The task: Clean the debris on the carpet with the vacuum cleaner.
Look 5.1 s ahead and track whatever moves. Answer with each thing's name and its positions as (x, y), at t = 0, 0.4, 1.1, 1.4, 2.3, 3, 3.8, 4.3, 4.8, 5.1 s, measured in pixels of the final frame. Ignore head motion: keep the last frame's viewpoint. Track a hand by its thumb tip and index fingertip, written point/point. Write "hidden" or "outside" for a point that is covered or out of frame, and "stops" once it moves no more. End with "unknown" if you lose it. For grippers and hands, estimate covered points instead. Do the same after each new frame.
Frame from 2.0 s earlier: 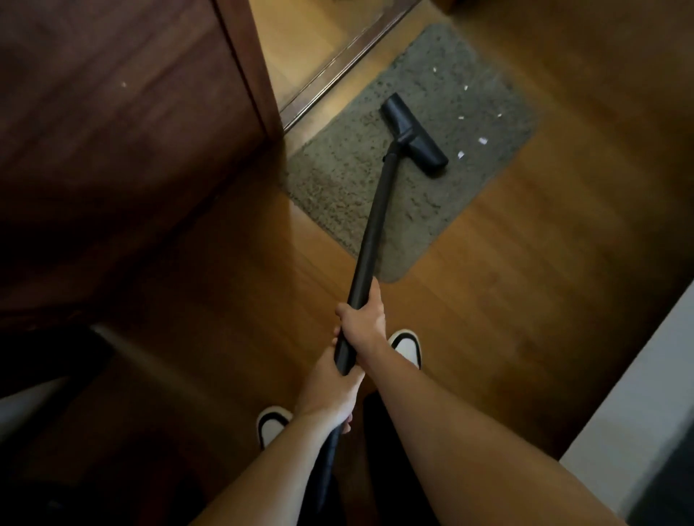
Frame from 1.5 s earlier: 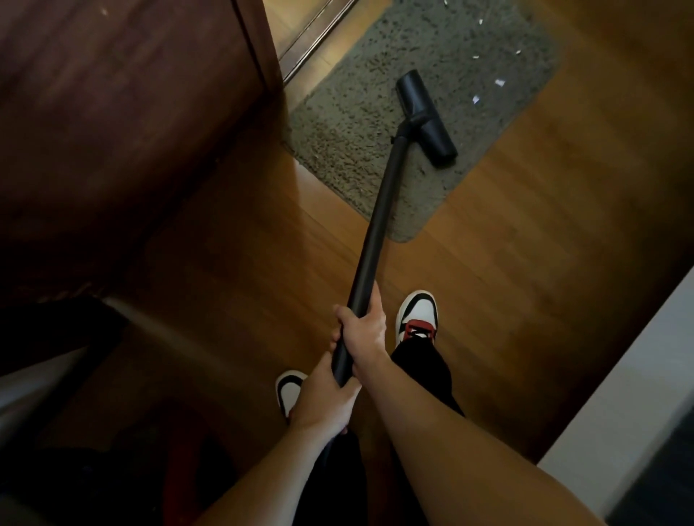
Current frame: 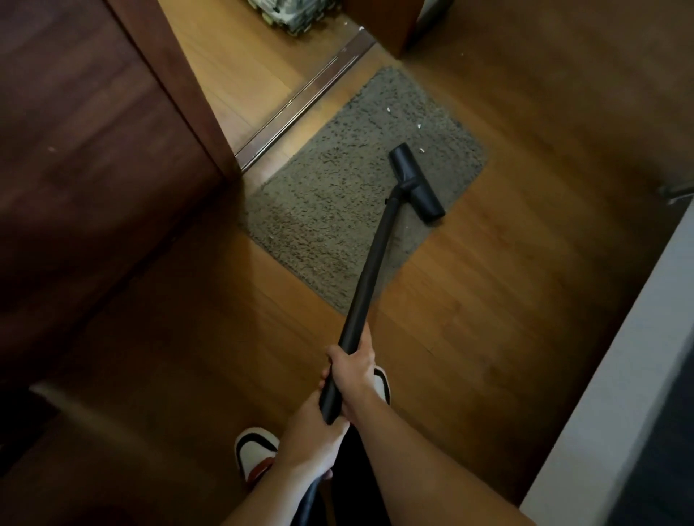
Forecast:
black vacuum wand with floor nozzle and hose: (367, 284) (326, 315) (393, 285) (427, 263) (333, 315) (363, 261) (426, 208) (364, 241) (355, 250) (388, 214)
left hand: (349, 410)/(342, 401) (292, 462)/(290, 439) (376, 412)/(365, 404) (415, 370)/(402, 365) (302, 455)/(296, 443) (352, 383)/(339, 363) (422, 310)/(410, 301) (353, 366)/(345, 346) (347, 366)/(335, 348) (385, 323)/(376, 314)
right hand: (328, 351)/(361, 317) (281, 391)/(320, 350) (355, 353)/(381, 322) (394, 319)/(417, 292) (290, 387)/(328, 350) (337, 331)/(360, 301) (397, 269)/(415, 244) (335, 311)/(362, 279) (328, 318)/(355, 286) (362, 279)/(383, 253)

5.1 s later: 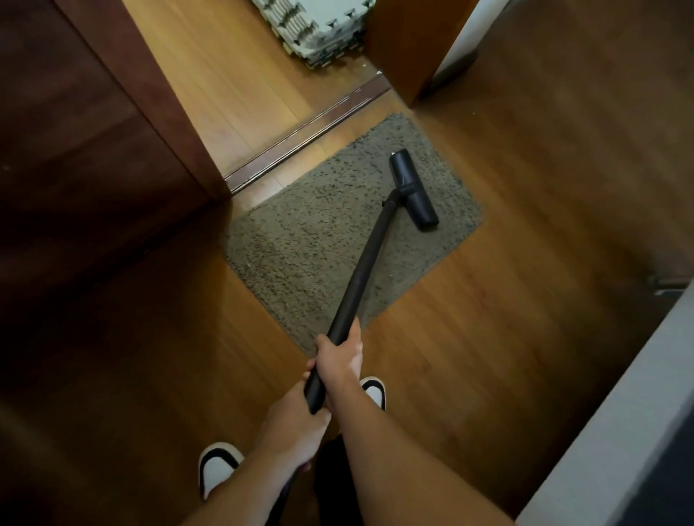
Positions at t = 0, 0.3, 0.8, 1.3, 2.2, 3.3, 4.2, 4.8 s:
black vacuum wand with floor nozzle and hose: (360, 278) (389, 256) (389, 259) (307, 313) (366, 228) (287, 308) (341, 260) (396, 233)
left hand: (331, 400)/(326, 386) (368, 363)/(363, 357) (362, 370)/(361, 362) (259, 459)/(258, 436) (349, 341)/(348, 344) (244, 454)/(244, 452) (325, 379)/(323, 380) (384, 347)/(384, 347)
right hand: (321, 342)/(351, 313) (353, 311)/(380, 288) (352, 313)/(378, 290) (262, 383)/(303, 349) (333, 290)/(360, 266) (242, 380)/(286, 342) (310, 322)/(338, 291) (365, 291)/(386, 268)

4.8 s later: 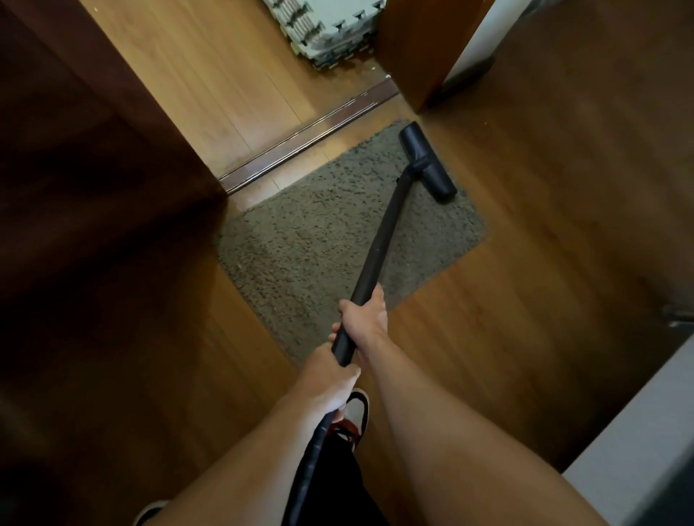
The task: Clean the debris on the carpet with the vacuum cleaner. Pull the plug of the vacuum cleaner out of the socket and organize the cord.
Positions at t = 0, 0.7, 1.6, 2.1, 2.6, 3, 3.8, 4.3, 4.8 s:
black vacuum wand with floor nozzle and hose: (378, 249) (244, 369) (109, 465) outside outside outside outside outside outside
left hand: (353, 368)/(352, 369) (189, 524)/(191, 496) outside outside outside outside outside outside outside
right hand: (343, 306)/(369, 283) (204, 434)/(247, 394) outside/(127, 455) outside outside outside outside outside outside

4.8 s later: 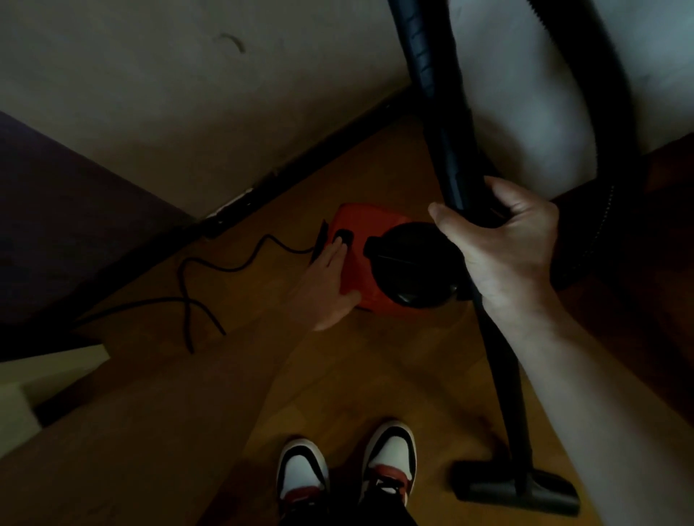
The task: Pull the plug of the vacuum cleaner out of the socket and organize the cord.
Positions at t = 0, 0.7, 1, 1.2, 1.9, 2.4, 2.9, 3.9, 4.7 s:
black vacuum wand with floor nozzle and hose: (475, 233) (462, 215) (303, 153) (118, 74) hidden hidden hidden hidden hidden
black power plug with cord: hidden hidden hidden hidden hidden hidden hidden outside (430, 147)
left hand: (360, 291)/(342, 239) (247, 267)/(240, 193) (11, 307)/(13, 223) outside unknown
right hand: (428, 203)/(447, 188) (385, 185)/(411, 145) (207, 109)/(228, 54) outside/(59, 46) unknown

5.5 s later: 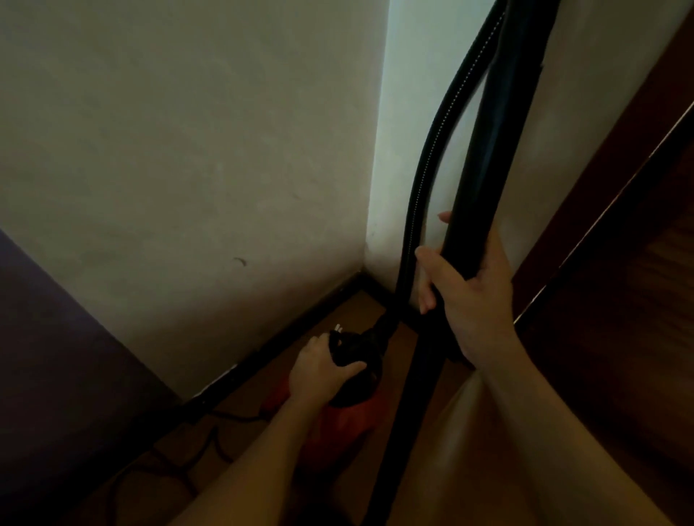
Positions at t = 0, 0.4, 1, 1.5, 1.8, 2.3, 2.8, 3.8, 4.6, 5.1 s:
black vacuum wand with floor nozzle and hose: (464, 249) (458, 253) (534, 104) hidden hidden hidden hidden hidden hidden hidden
red canister vacuum cleaner body: (334, 410) (335, 408) (303, 441) (278, 452) (351, 386) (488, 317) (603, 385) hidden hidden hidden
black power plug with cord: (337, 341) (348, 339) (312, 329) hidden hidden hidden hidden hidden hidden hidden
left hand: (364, 362)/(337, 346) (359, 354)/(349, 353) (323, 363)/(314, 354) unknown
right hand: (423, 247)/(439, 222) (417, 249)/(435, 234) (453, 114)/(478, 84) unknown

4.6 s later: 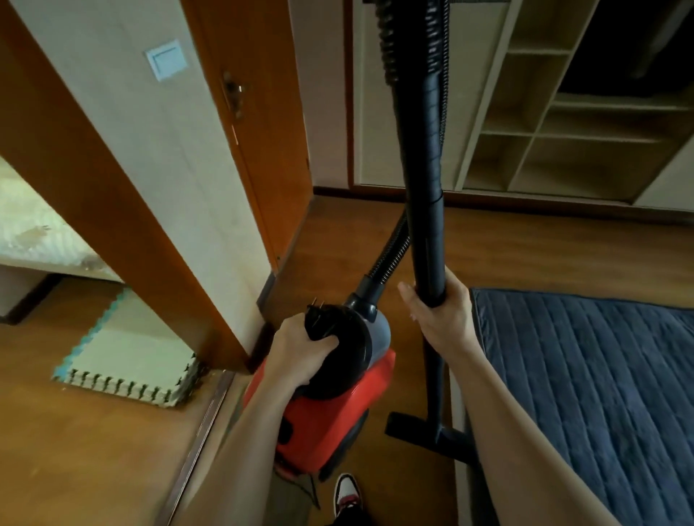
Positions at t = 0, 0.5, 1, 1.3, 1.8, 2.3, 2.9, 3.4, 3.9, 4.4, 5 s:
black vacuum wand with floor nozzle and hose: (429, 277) (424, 189) (454, 117) (462, 94) (462, 72) (500, 67) (600, 67) (668, 68) outside outside outside
red canister vacuum cleaner body: (325, 396) (333, 265) (391, 180) (404, 151) (407, 116) (432, 96) (526, 95) (588, 90) (655, 77) outside outside
black power plug with cord: (316, 320) (331, 218) (380, 146) (393, 122) (408, 94) (440, 78) (538, 78) (605, 73) (675, 62) outside outside
left hand: (334, 336)/(328, 332) (349, 229)/(343, 223) (392, 158)/(393, 151) (405, 130)/(402, 127) (414, 104)/(416, 98) (443, 85)/(441, 84) (541, 85)/(537, 83) (607, 83)/(609, 76) (676, 71)/(678, 64) outside outside
right hand: (403, 284)/(419, 285) (404, 195)/(413, 192) (439, 123)/(448, 116) (450, 99)/(457, 98) (452, 76)/(457, 72) (489, 70)/(492, 72) (588, 69)/(591, 68) (654, 71)/(657, 69) outside outside outside

